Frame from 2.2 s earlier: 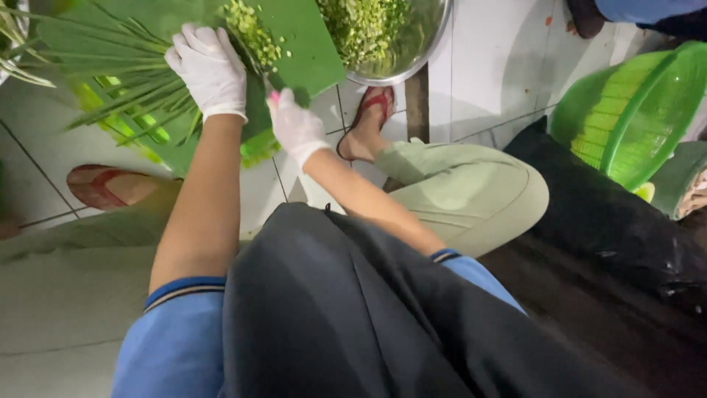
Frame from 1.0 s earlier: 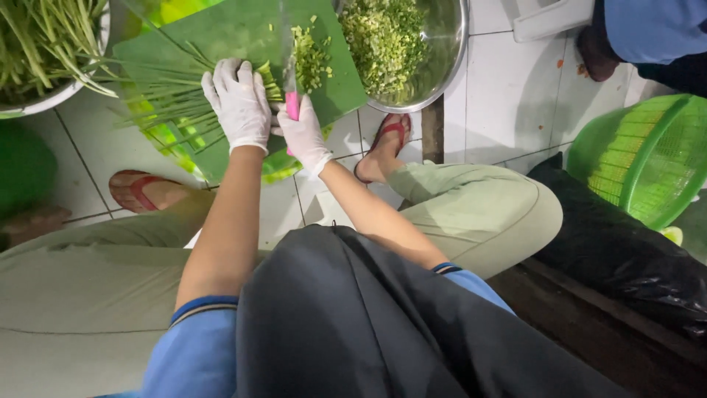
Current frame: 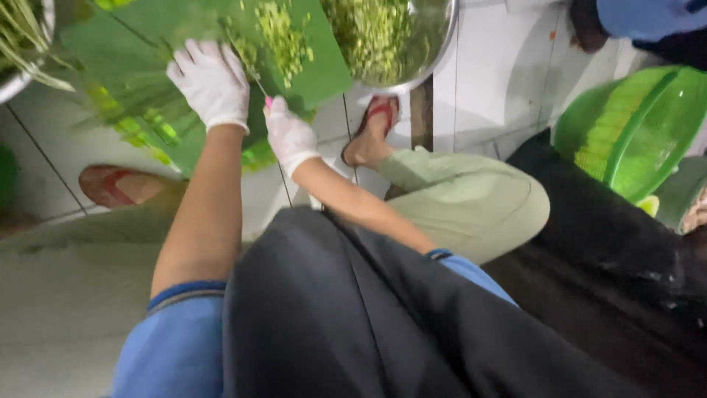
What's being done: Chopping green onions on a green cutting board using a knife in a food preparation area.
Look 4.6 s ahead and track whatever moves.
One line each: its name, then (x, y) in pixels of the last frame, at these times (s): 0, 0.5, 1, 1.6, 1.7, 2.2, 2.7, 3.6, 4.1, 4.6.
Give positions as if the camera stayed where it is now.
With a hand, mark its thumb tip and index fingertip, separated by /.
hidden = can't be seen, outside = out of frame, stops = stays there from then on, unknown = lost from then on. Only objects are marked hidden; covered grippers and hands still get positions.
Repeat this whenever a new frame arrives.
pink-handled knife: (260, 86) (268, 106) (267, 97) (352, 51) (325, 54) (344, 43) (369, 54) (357, 64) (352, 37) (321, 69)
bunch of green onions: (164, 84) (165, 83) (165, 87) (158, 84) (158, 84) (160, 83) (162, 84) (161, 84) (220, 61) (225, 60)
left hand: (227, 54)/(214, 61) (221, 48)/(214, 58) (221, 49)/(212, 58) (223, 49)/(213, 58) (224, 49)/(213, 57) (222, 46)/(213, 56) (224, 49)/(216, 57) (225, 44)/(210, 55) (278, 21)/(263, 27) (273, 25)/(268, 26)
right hand: (273, 117)/(274, 123) (274, 129)/(288, 132) (272, 127)/(284, 124) (341, 108)/(344, 88) (318, 101)/(320, 85) (334, 77)/(343, 74) (371, 96)/(371, 74) (368, 84)/(368, 98) (357, 64)/(357, 79) (324, 101)/(339, 105)

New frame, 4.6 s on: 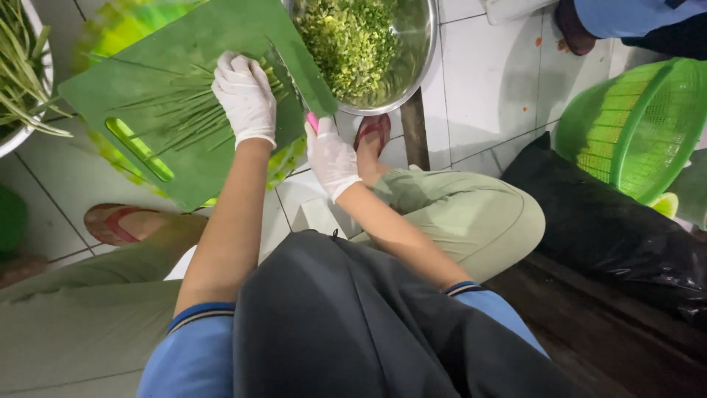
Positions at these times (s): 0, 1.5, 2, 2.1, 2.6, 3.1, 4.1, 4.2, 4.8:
pink-handled knife: (302, 99) (287, 104) (290, 110) (285, 107) (285, 111) (283, 99) (268, 95) (274, 103) (273, 110)
bunch of green onions: (208, 99) (208, 111) (206, 106) (205, 110) (203, 107) (199, 106) (184, 99) (187, 96) (185, 109)
left hand: (251, 64)/(247, 65) (257, 72)/(248, 76) (253, 70)/(245, 76) (253, 73)/(245, 77) (249, 64)/(241, 75) (246, 65)/(238, 75) (237, 61)/(230, 71) (235, 59)/(227, 69) (238, 66)/(229, 76)
right hand: (307, 129)/(321, 131) (293, 125)/(305, 123) (297, 133)/(308, 135) (291, 130)/(302, 132) (293, 137)/(308, 138) (293, 128)/(307, 126) (276, 123)/(290, 124) (281, 125)/(294, 126) (280, 138)/(294, 139)

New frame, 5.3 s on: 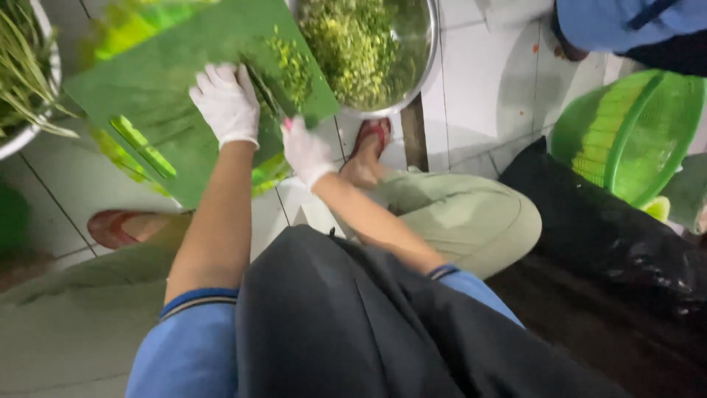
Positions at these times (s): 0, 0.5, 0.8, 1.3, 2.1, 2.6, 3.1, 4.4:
pink-handled knife: (276, 106) (344, 77) (310, 80) (320, 109) (297, 83) (295, 94) (296, 111) (294, 99)
bunch of green onions: (196, 108) (198, 118) (199, 118) (201, 119) (221, 116) stops
left hand: (243, 74)/(236, 83) (242, 73)/(234, 79) (244, 74)/(236, 82) (246, 74)/(237, 82) (261, 70)/(252, 79) (267, 80)/(257, 86) (266, 78)/(255, 82) (260, 80)/(252, 88)
right hand: (287, 133)/(299, 135) (342, 110)/(341, 110) (313, 106)/(320, 113) (330, 117)/(311, 139) (280, 113)/(288, 113) (294, 121)/(305, 116) (300, 138)/(314, 139) (294, 126)/(312, 124)

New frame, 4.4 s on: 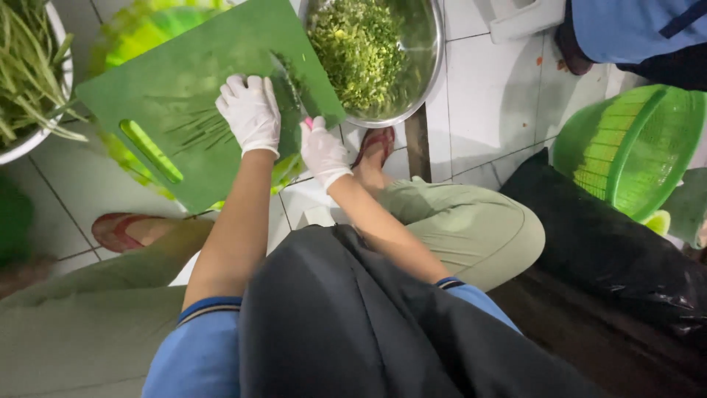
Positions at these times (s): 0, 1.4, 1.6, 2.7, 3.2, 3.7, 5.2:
pink-handled knife: (298, 102) (288, 124) (277, 107) (293, 108) (279, 126) (267, 115) (280, 135)
left hand: (266, 83)/(258, 91) (253, 87)/(250, 94) (251, 89)/(249, 93) (252, 82)/(242, 92) (246, 86)/(240, 91) (240, 92)/(239, 100) (239, 90)/(230, 98)
right hand: (298, 129)/(316, 127) (291, 147)/(305, 148) (284, 133)/(295, 136) (294, 136)/(310, 135) (284, 152)/(294, 154) (285, 134)/(281, 145) (286, 155)/(297, 159)

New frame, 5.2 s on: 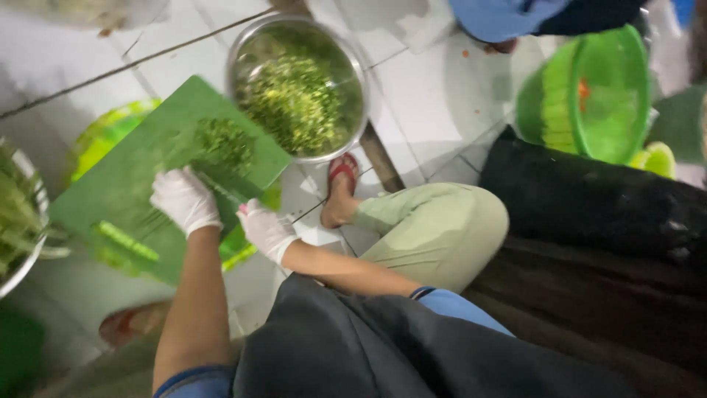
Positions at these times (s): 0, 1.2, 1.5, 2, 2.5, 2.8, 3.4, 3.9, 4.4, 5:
pink-handled knife: (229, 196) (219, 197) (213, 193) (240, 168) (244, 159) (244, 181) (265, 145) (242, 133) (273, 169) (290, 132)
bunch of green onions: (171, 203) (164, 200) (165, 203) (170, 201) (187, 197) (192, 197) (203, 188) stops
left hand: (187, 169)/(180, 178) (181, 175)/(177, 180) (179, 176)/(176, 183) (176, 173)/(171, 181) (211, 217)/(171, 181) (212, 213)/(178, 181) (222, 206)/(197, 175) (222, 205)/(198, 176) (221, 207)/(197, 176) (216, 200)/(210, 201)
right hand: (239, 211)/(252, 211) (234, 214)/(244, 212) (228, 209)/(239, 210) (248, 189)/(260, 189) (250, 181)/(262, 182) (255, 197)/(268, 198) (271, 175)/(277, 178) (249, 151)/(261, 156) (285, 187)/(293, 188) (295, 169)/(295, 163)

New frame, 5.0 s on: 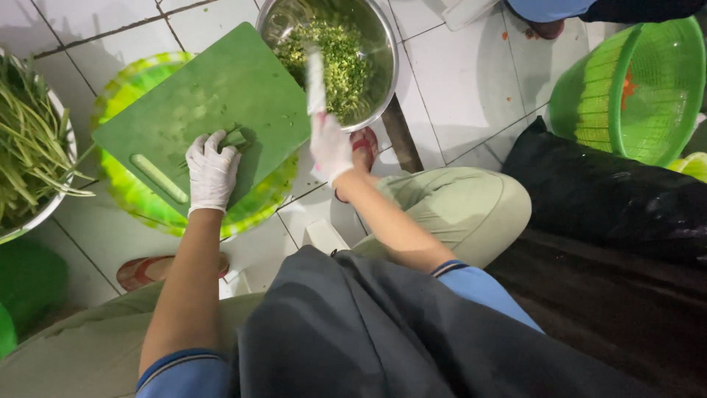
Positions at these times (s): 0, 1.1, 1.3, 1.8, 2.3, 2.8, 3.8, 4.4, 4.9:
pink-handled knife: (316, 93) (253, 148) (251, 149) (251, 150) (259, 134) (258, 113) (243, 140) (236, 143) (239, 149)
bunch of green onions: (224, 143) (212, 148) (205, 149) (206, 147) (202, 143) (207, 148) stops
left hand: (237, 156)/(231, 156) (232, 143)/(225, 143) (227, 136)/(217, 137) (218, 131)/(211, 128) (214, 130)/(211, 133) (218, 134)/(214, 140) (216, 136)/(215, 142) (216, 143)/(211, 145) (212, 137)/(207, 144)
right hand: (317, 131)/(317, 126) (264, 169)/(276, 170) (260, 171)/(271, 173) (262, 172)/(274, 171) (275, 164)/(280, 153) (248, 154)/(256, 148) (251, 162)/(266, 163) (247, 165)/(260, 166) (249, 174)/(265, 173)

